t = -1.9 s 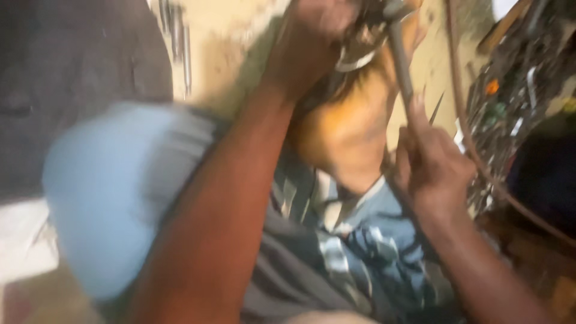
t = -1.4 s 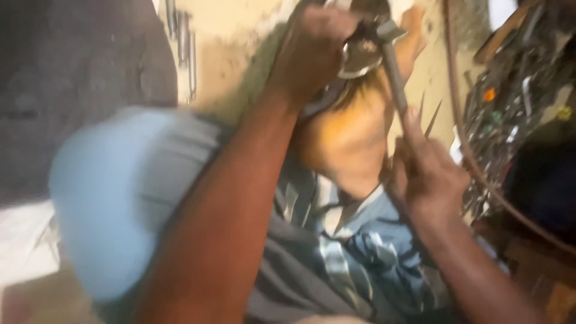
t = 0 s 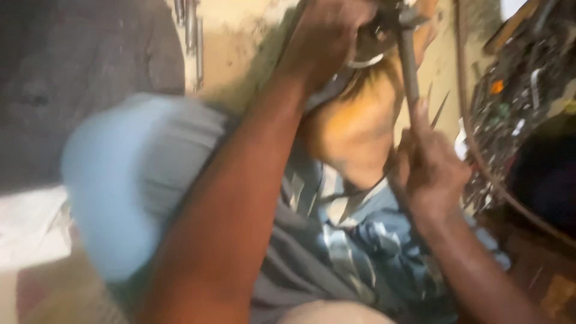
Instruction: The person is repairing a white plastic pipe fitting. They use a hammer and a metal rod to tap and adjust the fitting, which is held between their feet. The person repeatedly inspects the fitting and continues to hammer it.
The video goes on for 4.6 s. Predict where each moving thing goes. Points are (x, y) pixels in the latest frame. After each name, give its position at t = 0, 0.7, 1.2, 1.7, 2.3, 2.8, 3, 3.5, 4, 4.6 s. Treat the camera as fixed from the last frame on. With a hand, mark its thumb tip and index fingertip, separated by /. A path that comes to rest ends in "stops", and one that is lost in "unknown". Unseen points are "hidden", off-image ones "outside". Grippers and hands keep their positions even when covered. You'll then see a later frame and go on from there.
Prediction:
white embossed pipe fitting: (371, 43) (371, 43) (465, 49) outside hidden hidden hidden outside outside hidden
small dark metal hammer: (409, 68) (541, 155) hidden hidden hidden outside outside outside hidden hidden
left hand: (363, 36)/(366, 28) outside (379, 90)/(446, 12) (513, 45)/(487, 1) unknown
right hand: (410, 147)/(427, 116) (484, 210)/(527, 187) (473, 76)/(457, 36) outside/(466, 57) unknown

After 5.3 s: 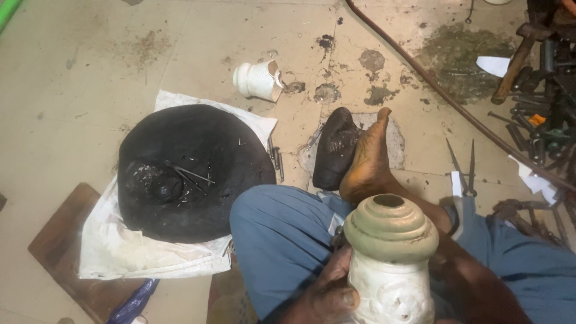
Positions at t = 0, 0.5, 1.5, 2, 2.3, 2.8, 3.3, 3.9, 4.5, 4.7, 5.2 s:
white embossed pipe fitting: (391, 263) (391, 248) (378, 237) (379, 239) (379, 238) (385, 254) (386, 260) (383, 256) (381, 251) (380, 249) (384, 233)
left hand: (349, 296)/(396, 236) (377, 316)/(391, 238) (375, 300)/(367, 221) (375, 296)/(369, 225) (379, 298)/(370, 226) (379, 318)/(376, 225) outside/(377, 228) (368, 320)/(376, 238) (362, 314)/(371, 259) (364, 312)/(366, 259) (382, 291)/(356, 206)
right hand: (420, 275)/(410, 240) (421, 287)/(415, 240) (422, 273)/(404, 241) (424, 274)/(404, 243) (424, 271)/(402, 236) (428, 295)/(420, 248) (441, 302)/(424, 252) (430, 304)/(421, 253) (418, 304)/(417, 249) (417, 300)/(415, 241) (416, 290)/(412, 240)

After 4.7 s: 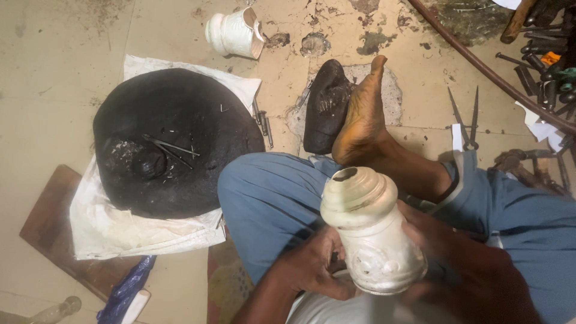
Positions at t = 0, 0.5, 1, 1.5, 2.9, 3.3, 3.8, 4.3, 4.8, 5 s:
white embossed pipe fitting: (373, 230) (376, 213) (379, 205) (374, 205) (428, 184) (459, 185) (425, 181) (390, 172) (394, 179) (394, 182)
left hand: (356, 297)/(358, 239) (374, 283)/(344, 186) (355, 247)/(346, 186) (347, 263)/(337, 191) (307, 219)/(301, 219) (223, 94)/(193, 52) (165, 227)/(151, 228) (228, 259)/(241, 254) (235, 257)/(252, 252) (235, 251)/(252, 246)
right hand: (411, 286)/(410, 221) (411, 269)/(407, 215) (423, 228)/(406, 200) (417, 232)/(398, 225) (456, 212)/(441, 188) (489, 210)/(467, 191) (455, 197)/(432, 181) (428, 189)/(412, 170) (438, 201)/(413, 187) (435, 204)/(414, 189)

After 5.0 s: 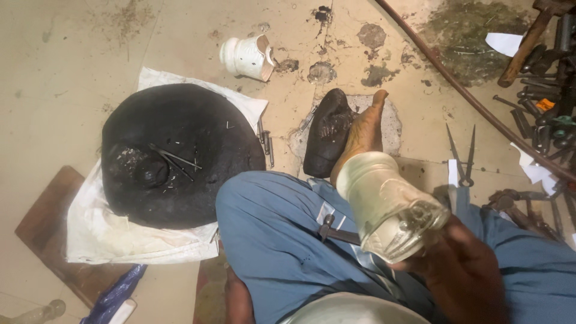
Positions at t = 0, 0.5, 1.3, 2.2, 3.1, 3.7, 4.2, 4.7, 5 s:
white embossed pipe fitting: (391, 205) (342, 224) (425, 137) (418, 142) (469, 145) (427, 250) (407, 272) (378, 254) (374, 256)
left hand: (229, 265)/(246, 261) (346, 249)/(324, 195) (247, 241)/(235, 228) (241, 229)/(233, 218) (220, 253)/(222, 253) outside/(335, 184) (399, 313)/(386, 235) (383, 299)/(361, 224) (376, 308)/(359, 215)
right hand: (429, 229)/(409, 214) (382, 276)/(377, 239) (416, 143)/(439, 111) (412, 143)/(433, 115) (479, 150)/(508, 136) (446, 220)/(424, 195) (419, 233)/(397, 202) (415, 242)/(402, 206) (413, 242)/(404, 205)

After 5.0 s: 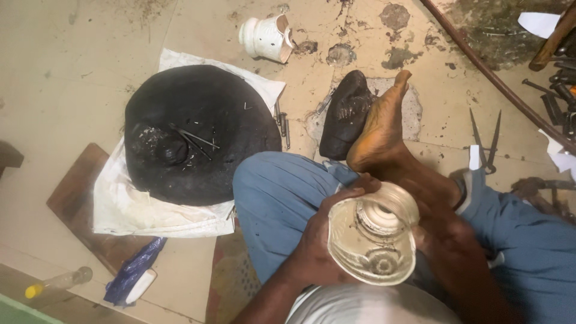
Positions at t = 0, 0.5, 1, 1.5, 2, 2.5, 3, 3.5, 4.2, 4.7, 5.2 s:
white embossed pipe fitting: (374, 234) (398, 228) (399, 226) (367, 188) (367, 200) (374, 213) (431, 205) (404, 233) (412, 209) (350, 91) (350, 92)
left hand: (371, 278)/(360, 192) (389, 259)/(377, 191) (389, 253)/(386, 186) (370, 196)/(353, 163) (370, 207)/(354, 177) (390, 237)/(329, 169) (371, 255)/(377, 200) (360, 250)/(373, 214) (358, 211)/(373, 185) (309, 99)/(306, 90) (322, 96)/(315, 86)
right hand: (415, 224)/(408, 189) (418, 222)/(400, 196) (423, 214)/(395, 200) (403, 215)/(375, 214) (403, 224)/(375, 227) (399, 245)/(385, 213) (397, 244)/(419, 216) (383, 235)/(419, 187) (393, 198)/(409, 146) (354, 103)/(347, 66) (359, 96)/(355, 70)

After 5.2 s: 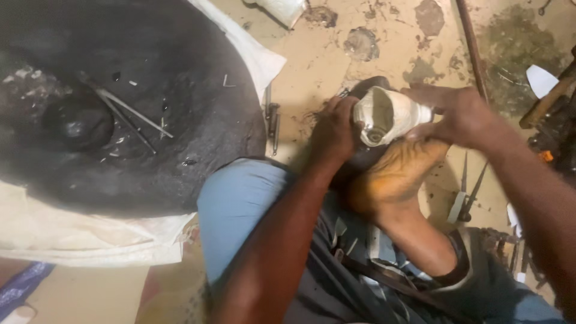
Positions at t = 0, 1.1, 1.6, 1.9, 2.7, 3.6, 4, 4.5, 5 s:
white embossed pipe fitting: (389, 117) (403, 115) stops
small dark metal hammer: (373, 274) (373, 274) (376, 319) (368, 286) (395, 282) (462, 192) (437, 141) (465, 133) (465, 120)
short metal punch rod: (272, 121) hidden hidden (373, 142) (370, 115) (386, 113) stops
left hand: (365, 117)/(359, 98) (304, 118)/(304, 115) (301, 113)/(302, 121) (361, 152)/(377, 135) (364, 124)/(365, 114) (383, 125)/(386, 110) (386, 122)/(383, 120) (382, 125)/(384, 117) (380, 123)/(377, 116)
right hand: (416, 139)/(416, 97) (484, 157)/(521, 107) (365, 204)/(486, 165) (367, 294)/(379, 251) (383, 296)/(390, 276) (477, 237)/(485, 215) (443, 198)/(455, 168) (445, 202)/(458, 169) (440, 193)/(448, 160)

